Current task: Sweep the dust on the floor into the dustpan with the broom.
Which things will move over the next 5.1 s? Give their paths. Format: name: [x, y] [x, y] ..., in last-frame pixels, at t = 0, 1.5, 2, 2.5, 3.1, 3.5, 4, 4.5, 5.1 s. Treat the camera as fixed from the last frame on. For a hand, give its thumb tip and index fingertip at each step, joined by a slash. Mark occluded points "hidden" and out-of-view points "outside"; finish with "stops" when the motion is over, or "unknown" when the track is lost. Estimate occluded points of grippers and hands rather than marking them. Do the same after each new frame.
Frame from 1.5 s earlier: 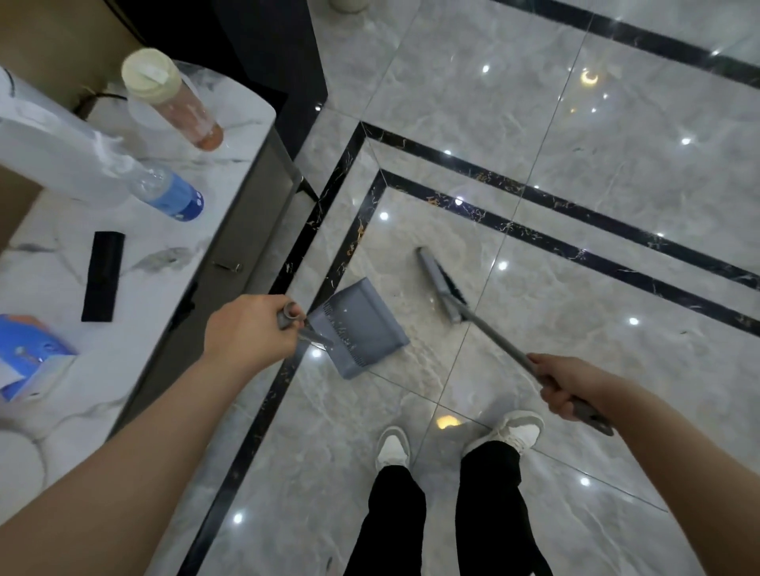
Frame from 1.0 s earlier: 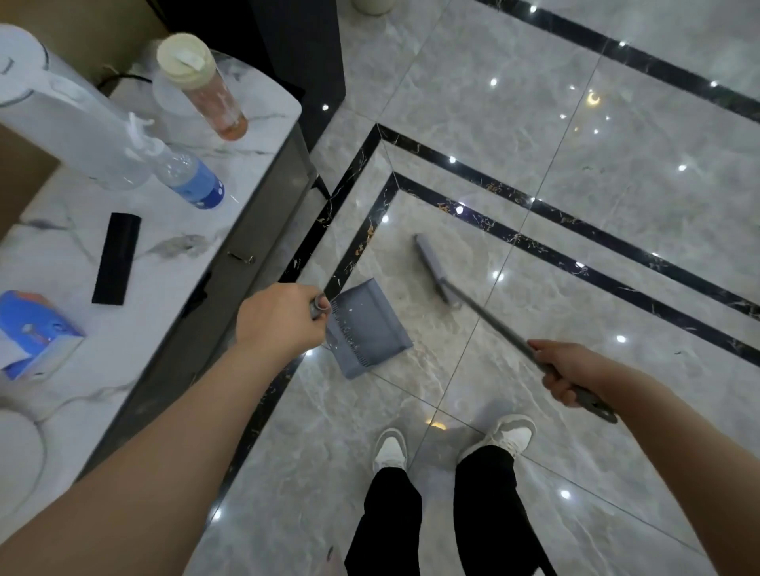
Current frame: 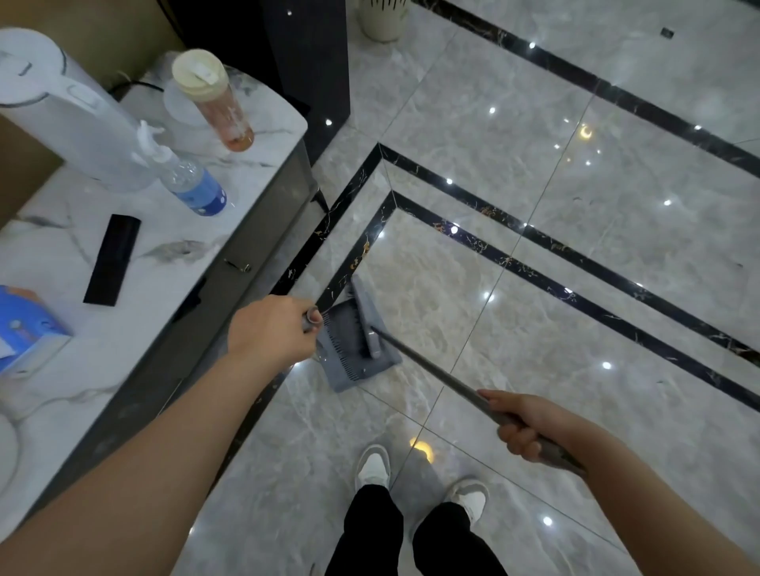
gray long-handled dustpan: [353, 344] [412, 323] [668, 329] outside outside outside outside outside outside
gray broom: [433, 369] [512, 324] outside outside outside outside outside outside outside
left hand: [311, 319]/[314, 322] [372, 306]/[367, 323] [634, 300]/[635, 319] outside outside outside outside outside outside
right hand: [494, 404]/[472, 395] [565, 364]/[570, 375] outside outside outside outside outside outside outside

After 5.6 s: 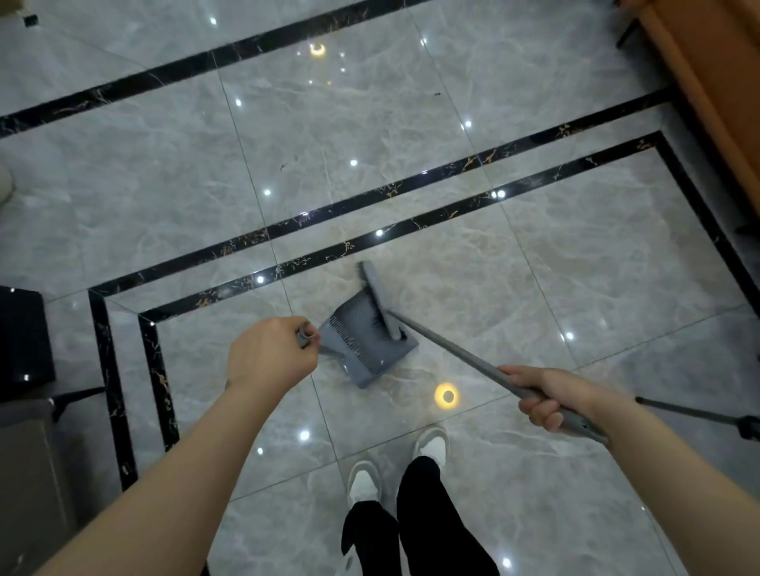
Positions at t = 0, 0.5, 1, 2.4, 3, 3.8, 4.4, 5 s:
gray long-handled dustpan: [366, 340] [351, 350] [295, 356] [319, 350] [494, 342] [573, 271] [496, 110] [464, 10]
gray broom: [449, 346] [433, 361] [423, 283] [419, 318] [557, 342] [688, 322] [618, 130] [559, 9]
left hand: [308, 331]/[312, 339] [304, 329]/[308, 335] [245, 358]/[257, 360] [248, 359]/[256, 360] [430, 333]/[433, 338] [530, 259]/[532, 273] [455, 112]/[467, 118] [419, 3]/[425, 17]
right hand: [514, 379]/[496, 369] [486, 397]/[472, 384] [469, 317]/[460, 306] [466, 355]/[453, 342] [597, 397]/[577, 390] [729, 376]/[702, 361] [659, 162]/[637, 162] [601, 23]/[582, 31]

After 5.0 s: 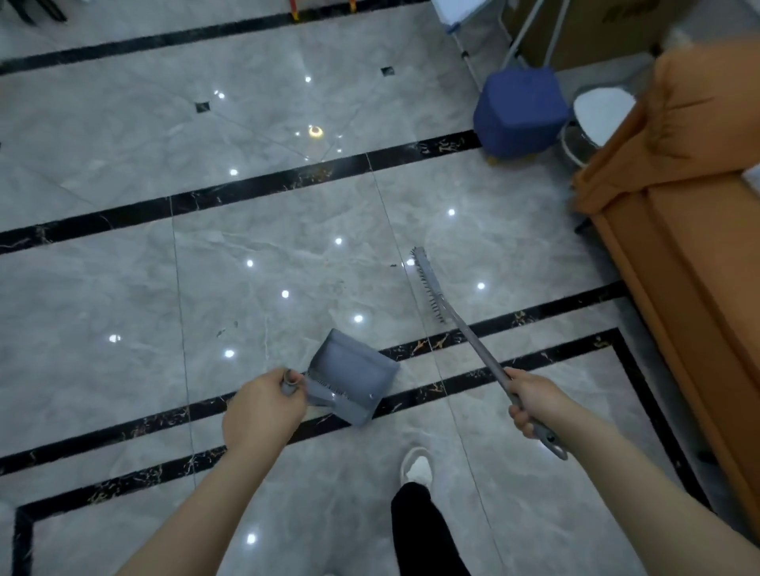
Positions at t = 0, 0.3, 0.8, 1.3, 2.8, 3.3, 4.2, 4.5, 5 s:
gray long-handled dustpan: [350, 378] [330, 309] [275, 267] [260, 264] [205, 306] [129, 393] [108, 419] [64, 461] [1, 564]
gray broom: [474, 341] [460, 275] [377, 241] [356, 231] [305, 231] [254, 282] [196, 343] [157, 314] [99, 379]
left hand: [292, 377]/[302, 386] [279, 309]/[286, 312] [252, 282]/[258, 278] [245, 272]/[252, 269] [196, 326]/[202, 320] [97, 445]/[106, 437] [92, 448]/[101, 438] [47, 510]/[56, 500] outside
right hand: [513, 385]/[499, 370] [499, 302]/[482, 296] [413, 257]/[404, 259] [404, 226]/[394, 229] [345, 233]/[340, 233] [284, 278]/[281, 282] [240, 320]/[238, 325] [193, 299]/[196, 300] [126, 361]/[130, 360]

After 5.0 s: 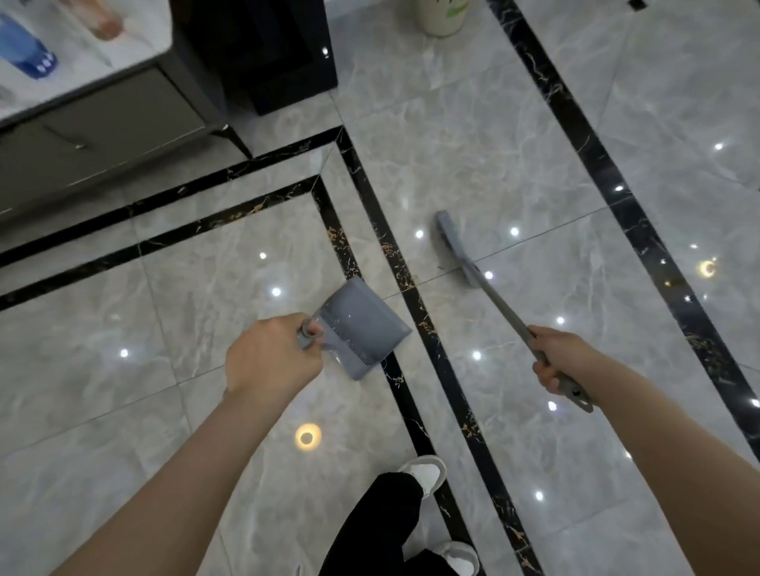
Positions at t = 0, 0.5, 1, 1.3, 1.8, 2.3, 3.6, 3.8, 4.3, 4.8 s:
gray long-handled dustpan: [359, 329] [346, 323] [340, 330] [343, 325] [360, 343] [261, 371] [154, 344] [163, 342] [182, 342] [191, 343]
gray broom: [501, 305] [470, 296] [428, 335] [445, 322] [468, 329] [425, 302] [264, 305] [258, 335] [290, 317] [283, 316]
left hand: [310, 334]/[318, 334] [303, 318]/[309, 314] [298, 315]/[304, 313] [298, 319]/[306, 315] [318, 361]/[324, 367] [203, 405]/[212, 412] [84, 358]/[90, 366] [92, 358]/[95, 365] [116, 361]/[121, 365] [122, 366]/[129, 370]
right hand: [535, 342]/[524, 328] [535, 329]/[515, 319] [498, 355]/[477, 350] [493, 353]/[478, 340] [533, 378]/[512, 359] [478, 344]/[464, 324] [302, 317]/[297, 309] [301, 340]/[295, 334] [327, 333]/[323, 320] [338, 336]/[328, 326]

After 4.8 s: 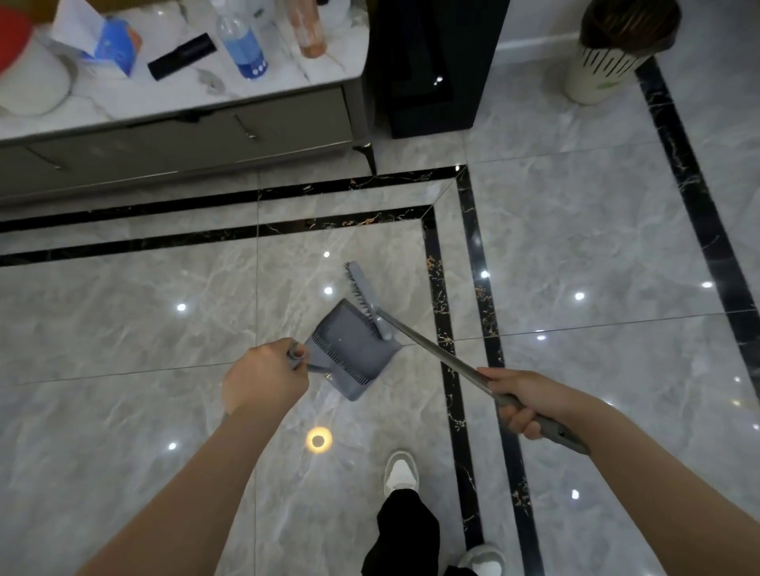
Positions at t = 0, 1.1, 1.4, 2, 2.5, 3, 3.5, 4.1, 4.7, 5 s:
gray long-handled dustpan: [350, 349] [60, 226] outside outside outside outside outside outside outside outside
gray broom: [435, 349] [137, 153] [67, 133] outside outside outside outside outside outside [17, 168]
left hand: [296, 353]/[297, 358] outside outside outside outside outside outside outside outside outside
right hand: [491, 386]/[472, 371] [168, 148]/[180, 175] [93, 123]/[115, 148] outside outside outside outside outside outside [24, 171]/[41, 176]

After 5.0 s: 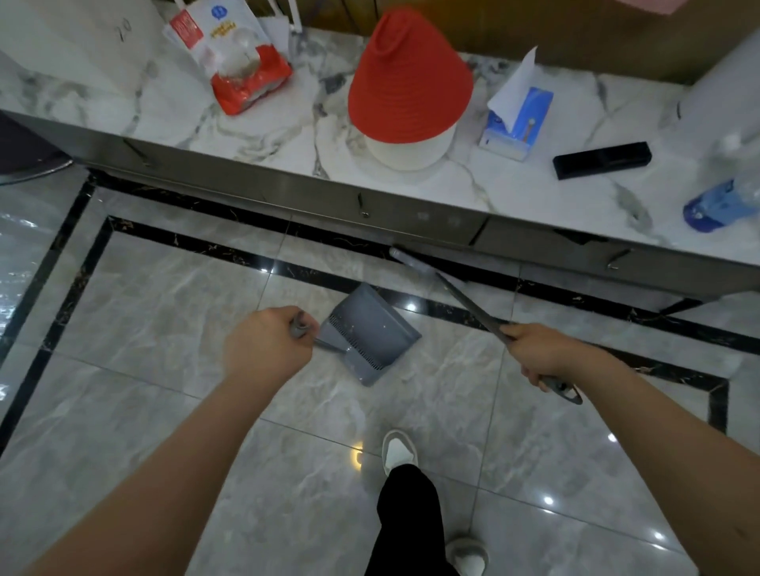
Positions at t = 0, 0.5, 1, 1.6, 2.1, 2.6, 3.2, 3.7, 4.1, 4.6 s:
gray long-handled dustpan: [368, 334] [380, 340] [394, 348] [641, 471] outside outside outside hidden outside outside
gray broom: [473, 309] [487, 321] [477, 368] outside outside outside hidden hidden hidden hidden
left hand: [306, 324]/[311, 328] [323, 322]/[325, 324] [331, 326]/[335, 329] [581, 434]/[576, 442] outside outside outside unknown
right hand: [515, 341]/[493, 325] [555, 357]/[528, 337] [541, 398]/[511, 378] outside outside outside unknown

